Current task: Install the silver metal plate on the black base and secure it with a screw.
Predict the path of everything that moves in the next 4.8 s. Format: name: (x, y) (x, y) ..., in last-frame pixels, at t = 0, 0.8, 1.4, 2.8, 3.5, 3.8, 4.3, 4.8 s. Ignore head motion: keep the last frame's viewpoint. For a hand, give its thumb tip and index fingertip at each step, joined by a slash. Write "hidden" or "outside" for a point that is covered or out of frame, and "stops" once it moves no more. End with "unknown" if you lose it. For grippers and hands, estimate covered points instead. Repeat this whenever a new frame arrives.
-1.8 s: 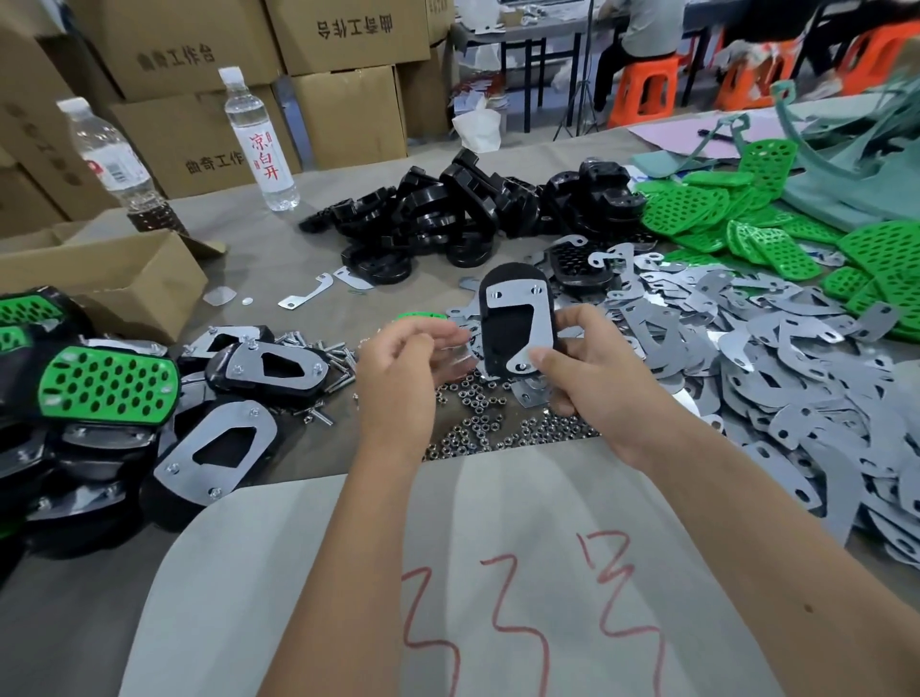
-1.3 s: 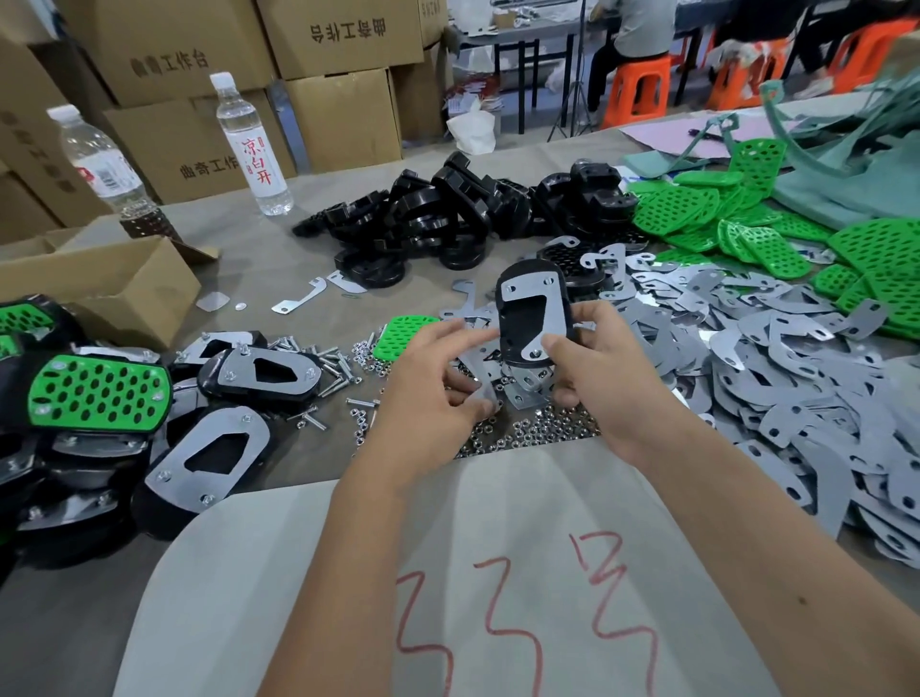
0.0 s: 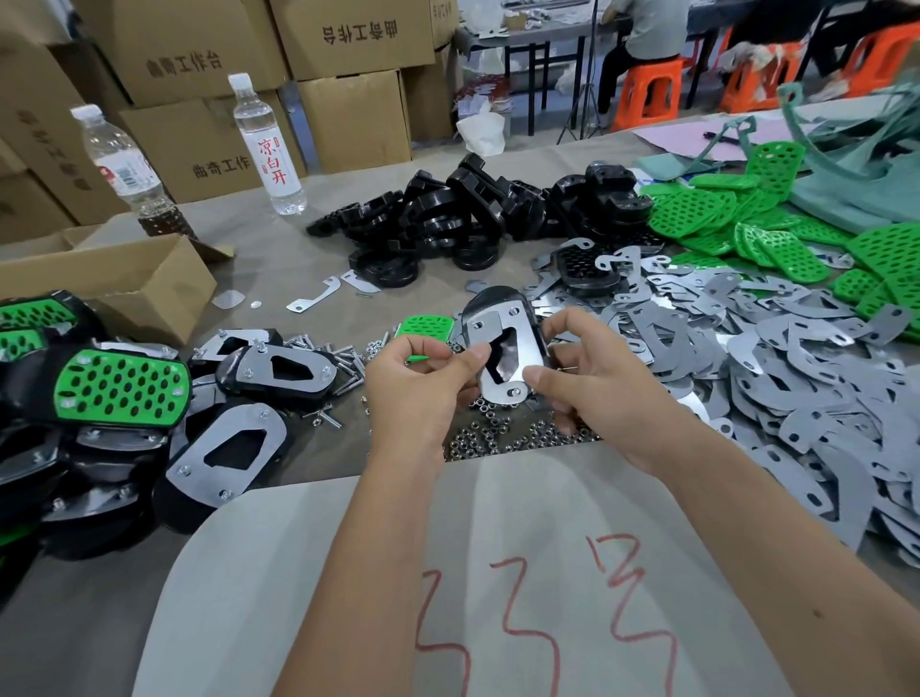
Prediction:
black base with silver plate: (505, 345) (432, 355) (482, 385) (486, 387) (490, 393) (488, 392) (475, 382) (477, 381)
curved silver metal plate: (486, 359) (424, 375) (467, 403) (466, 406) (468, 416) (467, 415) (455, 402) (457, 402)
left hand: (483, 349)/(448, 358) (441, 334)/(429, 330) (501, 368)/(490, 354) (487, 365)/(491, 362) (499, 372)/(501, 370) (499, 373)/(500, 369) (480, 360)/(484, 356) (481, 361)/(482, 357)
right hand: (522, 369)/(538, 349) (504, 421)/(500, 420) (527, 353)/(521, 346) (509, 364)/(510, 355) (504, 376)/(530, 376) (509, 378)/(524, 374) (513, 364)/(523, 376) (518, 334)/(494, 349)

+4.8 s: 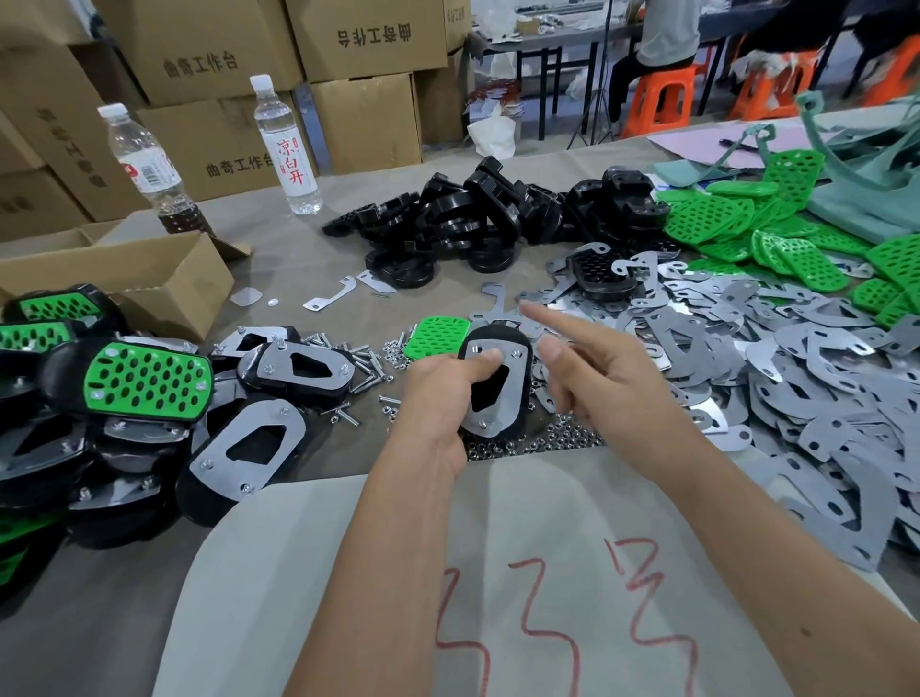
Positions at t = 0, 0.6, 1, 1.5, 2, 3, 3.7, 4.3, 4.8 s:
black base with silver plate: (494, 382) (489, 382) (474, 368) (509, 395) (524, 405) (518, 392) (498, 374) (452, 343) (481, 361)
curved silver metal plate: (474, 402) (470, 402) (462, 391) (486, 413) (498, 417) (487, 403) (470, 388) (435, 353) (471, 373)
left hand: (499, 362)/(500, 358) (494, 357)/(494, 356) (478, 351)/(473, 349) (523, 370)/(521, 371) (526, 382)/(539, 377) (518, 371)/(526, 360) (493, 355)/(497, 348) (439, 341)/(446, 340) (479, 354)/(468, 354)
right hand: (540, 336)/(515, 350) (538, 343)/(513, 345) (523, 406)/(524, 398) (550, 352)/(547, 344) (537, 361)/(525, 354) (558, 316)/(533, 355) (566, 312)/(526, 342) (518, 395)/(517, 401) (513, 379)/(513, 379)

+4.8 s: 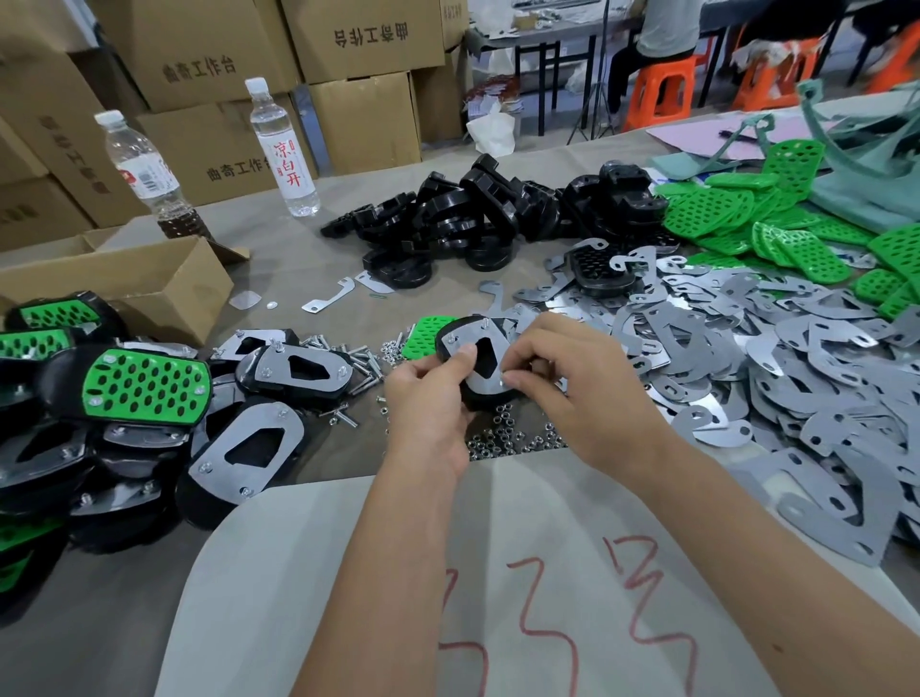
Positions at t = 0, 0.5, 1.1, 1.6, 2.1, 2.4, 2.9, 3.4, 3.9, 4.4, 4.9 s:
black base with silver plate: (479, 361) (477, 363) (477, 356) (499, 336) (491, 340) (492, 337) (473, 344) (473, 346) (476, 347) (491, 347) (388, 320)
curved silver metal plate: (469, 372) (469, 374) (469, 369) (485, 341) (476, 345) (477, 344) (459, 351) (460, 353) (463, 352) (484, 341) (375, 309)
left hand: (476, 353)/(466, 354) (478, 351)/(459, 356) (477, 347)/(460, 348) (515, 355)/(493, 341) (511, 363)/(493, 349) (515, 363)/(494, 346) (493, 357)/(486, 351) (494, 359)/(484, 352) (498, 360)/(482, 355) (509, 350)/(502, 337) (406, 310)/(400, 318)
right hand: (511, 378)/(510, 378) (508, 385)/(499, 383) (500, 393)/(492, 372) (524, 372)/(518, 357) (519, 378)/(516, 362) (523, 376)/(530, 366) (522, 353)/(550, 391) (535, 326)/(511, 370) (535, 341)/(577, 394) (529, 352)/(552, 376) (428, 350)/(406, 319)

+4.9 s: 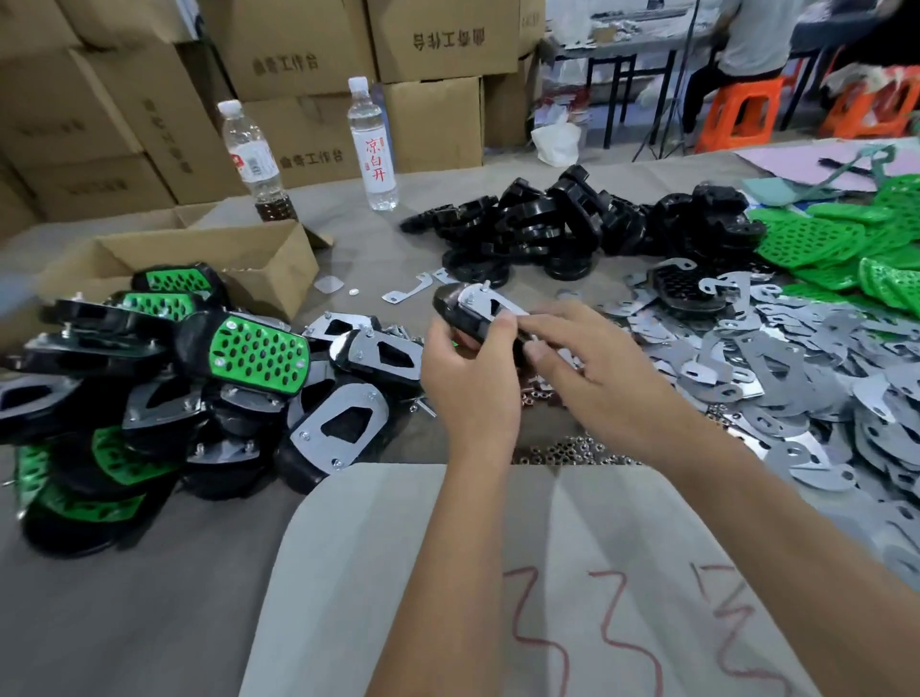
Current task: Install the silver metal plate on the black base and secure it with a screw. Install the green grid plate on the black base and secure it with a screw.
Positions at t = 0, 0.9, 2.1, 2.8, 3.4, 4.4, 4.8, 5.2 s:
black base with silver plate: (482, 318) (322, 323) stops
black perforated base: (687, 289) (687, 289) (864, 332) (579, 377) (576, 368) (583, 366) (588, 368) (601, 368)
green grid plate: hidden hidden hidden (654, 337) (619, 361) (643, 347) (608, 363) (615, 364)
left hand: (509, 310)/(499, 318) (499, 283)/(503, 288) (845, 330)/(863, 306) (510, 320)/(561, 343) (526, 320)/(570, 339) (532, 324)/(578, 339) (542, 321)/(578, 338) (568, 324)/(585, 336)
right hand: (525, 351)/(503, 319) (585, 283)/(593, 275) outside (668, 338)/(679, 315) (633, 357)/(643, 330) (658, 346)/(667, 320) (626, 356)/(636, 326) (625, 357)/(642, 333)

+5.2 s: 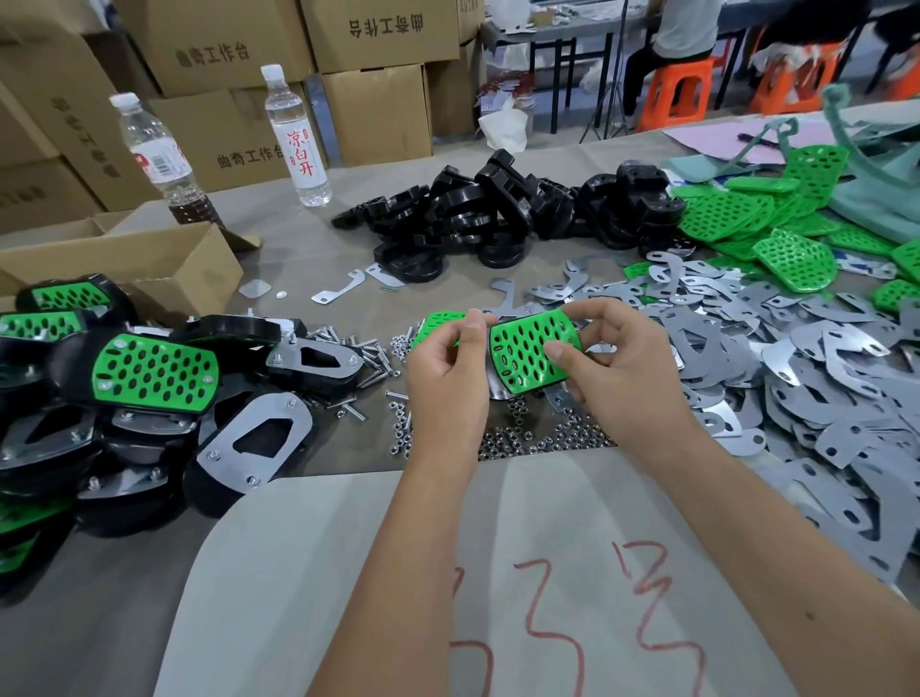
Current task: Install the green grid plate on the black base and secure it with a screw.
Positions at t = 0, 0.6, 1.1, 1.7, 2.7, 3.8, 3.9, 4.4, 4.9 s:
black perforated base: (525, 355) (522, 358) (521, 353) (523, 348) (511, 346) (547, 299) (552, 303) (554, 315) (548, 320)
green grid plate: (535, 351) (536, 357) (536, 350) (536, 346) (521, 341) (550, 309) (555, 313) (553, 326) (548, 331)
left hand: (484, 313)/(504, 324) (520, 361)/(506, 335) (533, 362)/(515, 340) (552, 380)/(520, 341) (530, 347)/(515, 336) (535, 356)/(526, 340) (536, 356)/(529, 340) (527, 362)/(522, 342) (529, 347)/(540, 347)
right hand: (547, 342)/(559, 316) (550, 355)/(540, 334) (566, 350)/(545, 333) (558, 344)/(548, 327) (561, 332)/(530, 335) (557, 340)/(557, 328) (556, 344)/(559, 330) (553, 363)/(544, 335) (568, 326)/(545, 333)

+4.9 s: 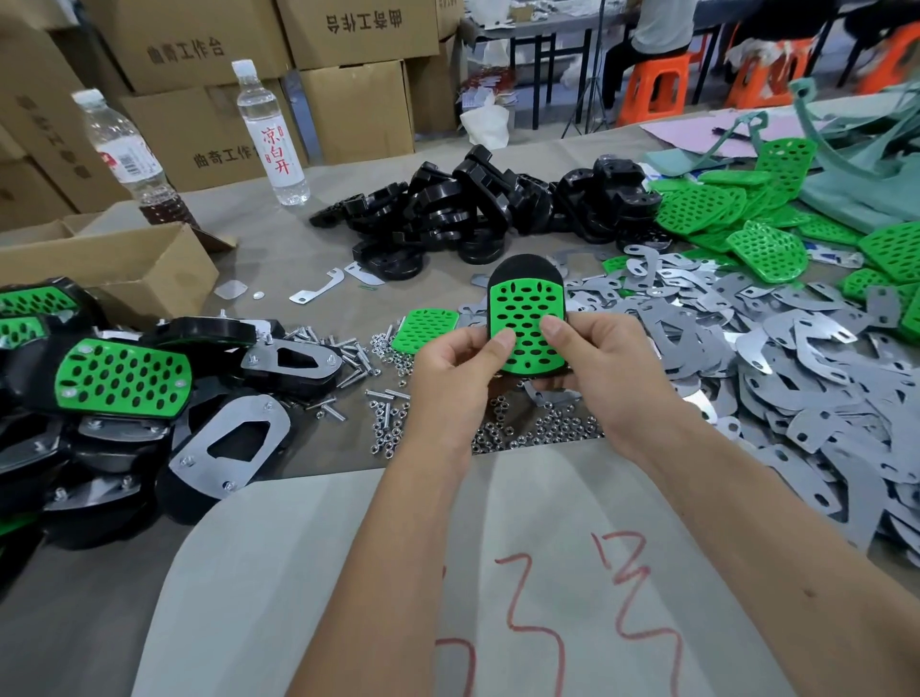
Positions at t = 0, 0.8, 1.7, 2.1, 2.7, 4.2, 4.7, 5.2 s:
black perforated base: (526, 315) (512, 344) (395, 346) (411, 348) (415, 358) (573, 351) (489, 335) (362, 361)
green grid plate: (526, 326) (508, 361) (408, 358) (415, 358) (414, 369) hidden hidden (370, 376)
left hand: (508, 342)/(519, 342) (480, 328)/(485, 325) (346, 295)/(381, 348) (333, 308)/(399, 354) (348, 314)/(417, 342) (573, 326)/(589, 324) (454, 295)/(502, 298) (351, 282)/(364, 328)
right hand: (546, 320)/(524, 328) (532, 334)/(538, 325) (580, 312)/(574, 322) (437, 397)/(479, 416) (440, 406)/(487, 409) (647, 336)/(695, 334) (546, 354)/(549, 337) (455, 369)/(444, 362)

